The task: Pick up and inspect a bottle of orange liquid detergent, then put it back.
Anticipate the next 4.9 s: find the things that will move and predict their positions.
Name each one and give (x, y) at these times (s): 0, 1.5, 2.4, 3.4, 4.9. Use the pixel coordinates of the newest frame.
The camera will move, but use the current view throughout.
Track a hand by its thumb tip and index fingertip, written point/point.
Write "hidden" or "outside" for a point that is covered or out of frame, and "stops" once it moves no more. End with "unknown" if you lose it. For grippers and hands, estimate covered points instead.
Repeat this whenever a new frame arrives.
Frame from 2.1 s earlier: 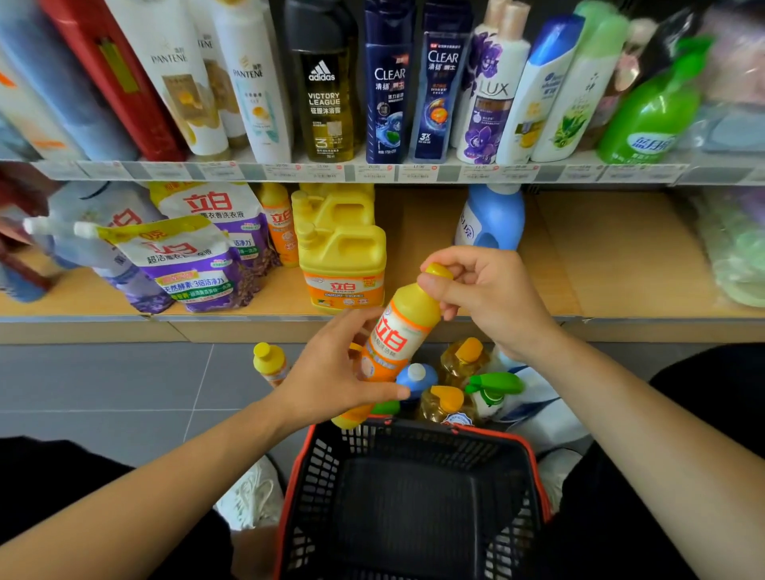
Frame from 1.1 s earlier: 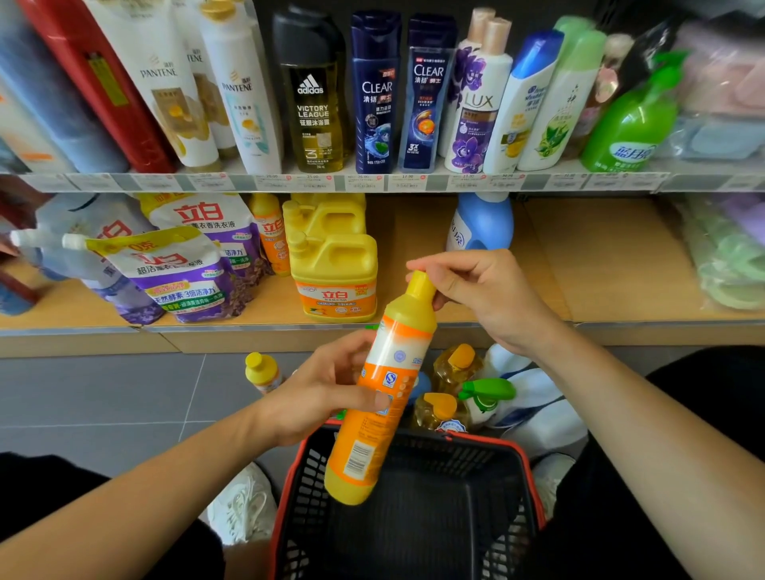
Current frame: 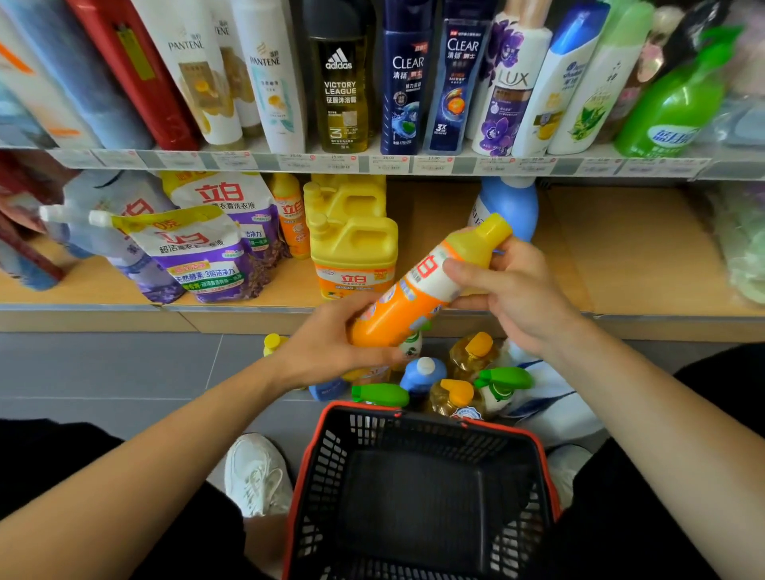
orange detergent bottle with yellow cap: (421, 291) (402, 335) (407, 335) (392, 292) (301, 337)
left hand: (404, 354)/(399, 301) (383, 305)/(380, 265) (369, 292)/(379, 263) (349, 345)/(354, 316) (314, 338)/(306, 322)
right hand: (445, 266)/(452, 243) (381, 348)/(384, 296) (382, 341)/(387, 288) (424, 272)/(450, 234) (352, 272)/(341, 219)

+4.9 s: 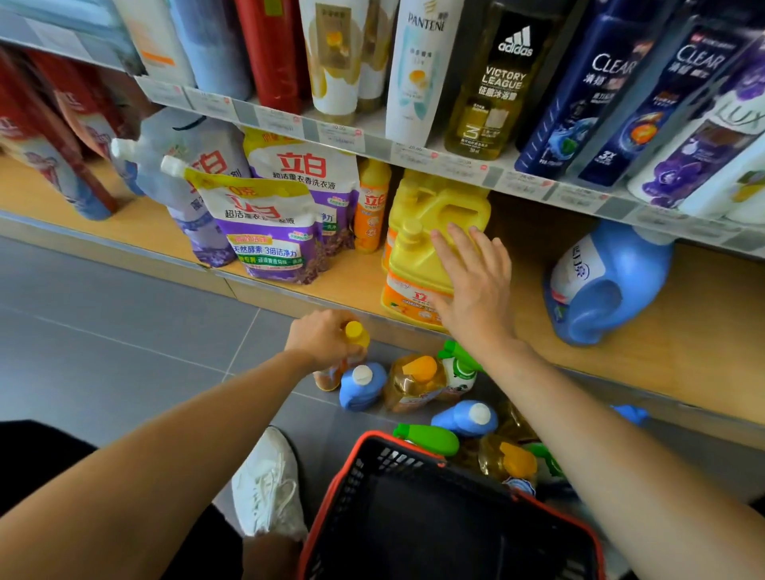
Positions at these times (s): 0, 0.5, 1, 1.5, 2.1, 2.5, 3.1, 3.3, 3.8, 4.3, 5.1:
orange detergent bottle with yellow cap: (371, 207) (372, 192) (377, 196) (375, 227) (421, 281) (475, 415) (495, 456) (490, 439) (495, 426) (489, 428) (492, 353)
left hand: (365, 350)/(357, 327) (378, 221)/(364, 198) (386, 218)/(363, 188) (386, 249)/(362, 228) (397, 310)/(406, 246) (448, 438)/(464, 370) (484, 474)/(481, 409) (486, 466)/(456, 396) (485, 456)/(460, 392) (508, 442)/(488, 392) (483, 341)/(491, 332)
right hand: (431, 294)/(439, 232) (425, 289)/(437, 227) (426, 289)/(440, 226) (425, 288)/(438, 226) (473, 313)/(484, 252) (554, 394)/(553, 357) (575, 387)/(570, 350) (563, 379)/(568, 353) (558, 358)/(559, 347) (561, 353)/(569, 298) (506, 403)/(477, 382)

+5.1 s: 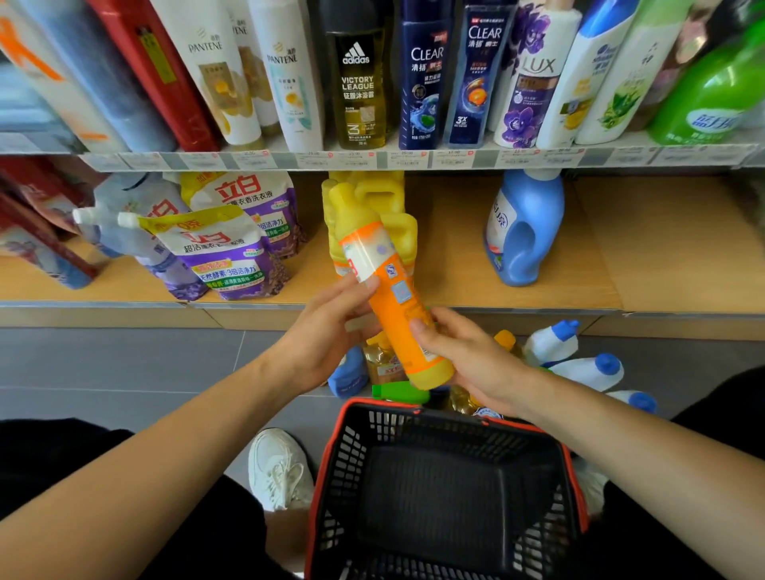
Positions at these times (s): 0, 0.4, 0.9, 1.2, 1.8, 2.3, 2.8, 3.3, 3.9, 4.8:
orange detergent bottle with yellow cap: (386, 287) (371, 290) (371, 285) (367, 286) (409, 261) (422, 304) (399, 313) (418, 327) (410, 282) (174, 268)
left hand: (381, 282)/(395, 277) (366, 276)/(362, 268) (363, 267)/(367, 264) (362, 266)/(372, 261) (372, 284)/(370, 300) (406, 295)/(407, 293) (416, 326)/(398, 308) (397, 307)/(405, 298) (378, 338)/(368, 311) (309, 269)/(275, 225)
right hand: (413, 324)/(399, 321) (420, 308)/(392, 330) (398, 379)/(388, 324) (391, 382)/(390, 315) (437, 299)/(457, 242) (401, 343)/(406, 284) (396, 355)/(396, 299) (413, 337)/(417, 284) (472, 248)/(470, 228) (323, 350)/(336, 304)

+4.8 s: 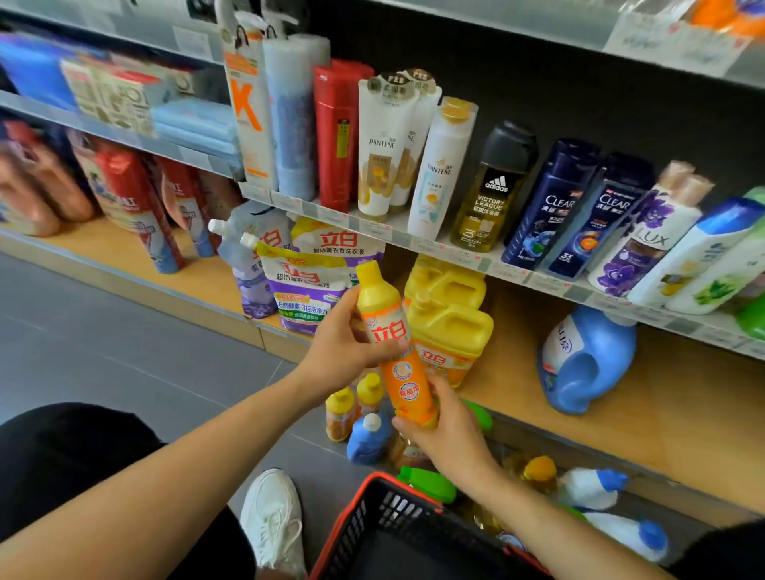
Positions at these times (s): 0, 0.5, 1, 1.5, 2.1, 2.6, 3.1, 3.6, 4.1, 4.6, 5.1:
orange detergent bottle with yellow cap: (371, 395) (371, 395) (371, 395) (371, 395) (365, 394) (367, 401) (377, 314) (378, 300) (391, 273) stops
orange detergent bottle with yellow cap: (397, 350) (382, 293) (390, 281) (394, 279) (397, 266) stops
orange detergent bottle with yellow cap: (341, 414) (341, 414) (341, 414) (341, 414) (338, 419) (308, 395) (317, 356) (331, 318) (361, 313) (373, 310) (373, 312)
left hand: (405, 343)/(386, 294) (394, 305)/(381, 272) (398, 298)/(385, 278) (392, 322)/(384, 302) (333, 400)/(350, 395) (310, 371)/(323, 355) (319, 324)/(319, 312) (338, 285)/(332, 270) (362, 259)/(347, 258) (385, 312)/(378, 273) (383, 319)/(371, 286)
right hand: (387, 419)/(409, 378) (432, 342)/(445, 297) (433, 346)/(446, 301) (434, 346)/(446, 299) (370, 386)/(373, 358) (364, 384)/(372, 373) (385, 291)/(381, 275) (384, 285)/(389, 252) (345, 335)/(360, 302) (410, 302)/(423, 272) (432, 341)/(447, 297)

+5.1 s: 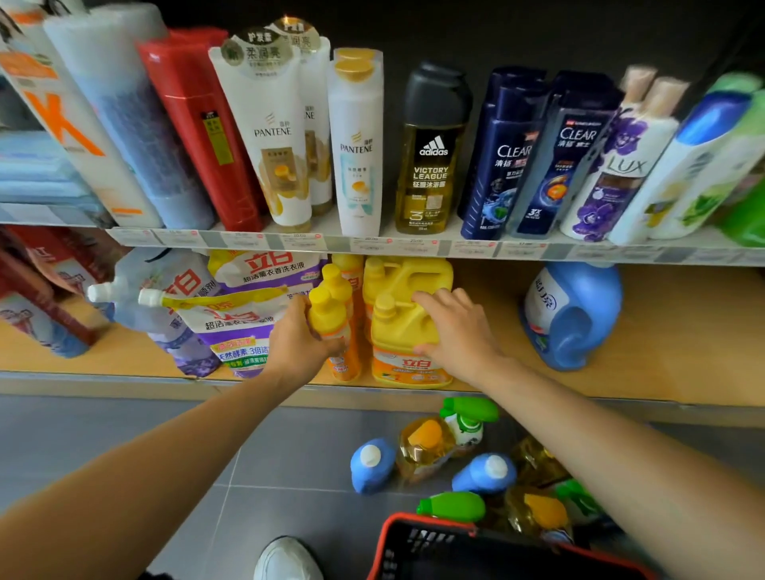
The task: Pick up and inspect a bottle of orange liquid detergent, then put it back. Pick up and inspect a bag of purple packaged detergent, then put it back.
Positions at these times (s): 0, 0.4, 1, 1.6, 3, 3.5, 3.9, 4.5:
orange detergent bottle with yellow cap: (333, 335) (347, 337) (355, 326) stops
purple detergent pouch with yellow top: (235, 330) (235, 330) (245, 343) (248, 390) (631, 507) (709, 536) (715, 522) (695, 521)
left hand: (347, 341)/(322, 306) (364, 344)/(333, 311) (234, 305)/(227, 296) (247, 278)/(239, 291) (652, 420)/(640, 385) (642, 395)/(653, 352) (636, 389)/(620, 355) (611, 409)/(624, 364)
right hand: (411, 348)/(413, 294) (405, 347)/(406, 294) (408, 351)/(406, 285) (346, 354)/(349, 275) (647, 426)/(632, 350) (656, 392)/(637, 409) (655, 401)/(634, 418) (654, 399)/(640, 419)

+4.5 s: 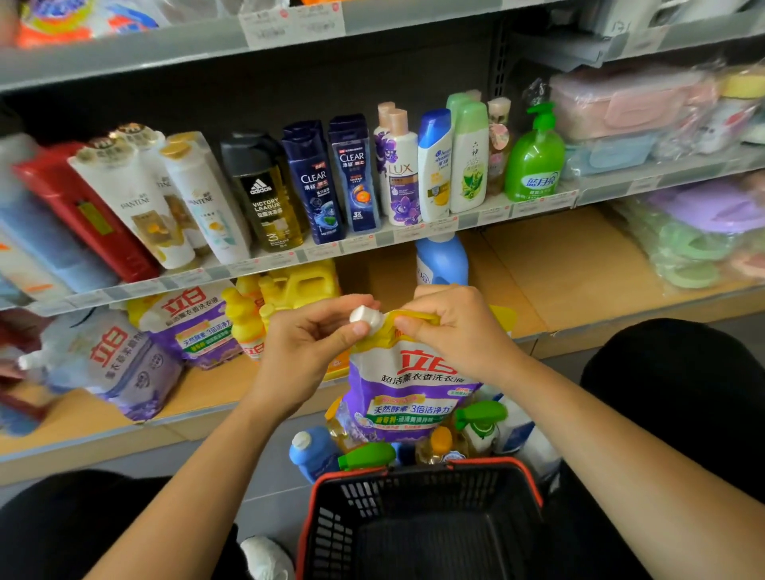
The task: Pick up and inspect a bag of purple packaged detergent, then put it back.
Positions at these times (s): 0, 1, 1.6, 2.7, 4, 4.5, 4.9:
purple detergent pouch with yellow top: (412, 377) (324, 362) (347, 336) (339, 385) (235, 475) (237, 467) (237, 467)
purple detergent pouch with yellow top: (191, 321) (191, 321) (191, 321) (191, 321) (191, 321) (192, 321) (186, 340)
left hand: (361, 326)/(366, 297) (308, 332)/(309, 354) (277, 348)/(262, 337) (233, 379)/(170, 324) (209, 441)/(200, 460) (181, 327)/(145, 319) (161, 346)/(154, 357)
right hand: (394, 314)/(399, 330) (309, 439)/(328, 387) (386, 328)/(367, 339) (358, 361)/(350, 370) (260, 362)/(229, 307) (265, 354)/(232, 305) (258, 352)/(230, 305)

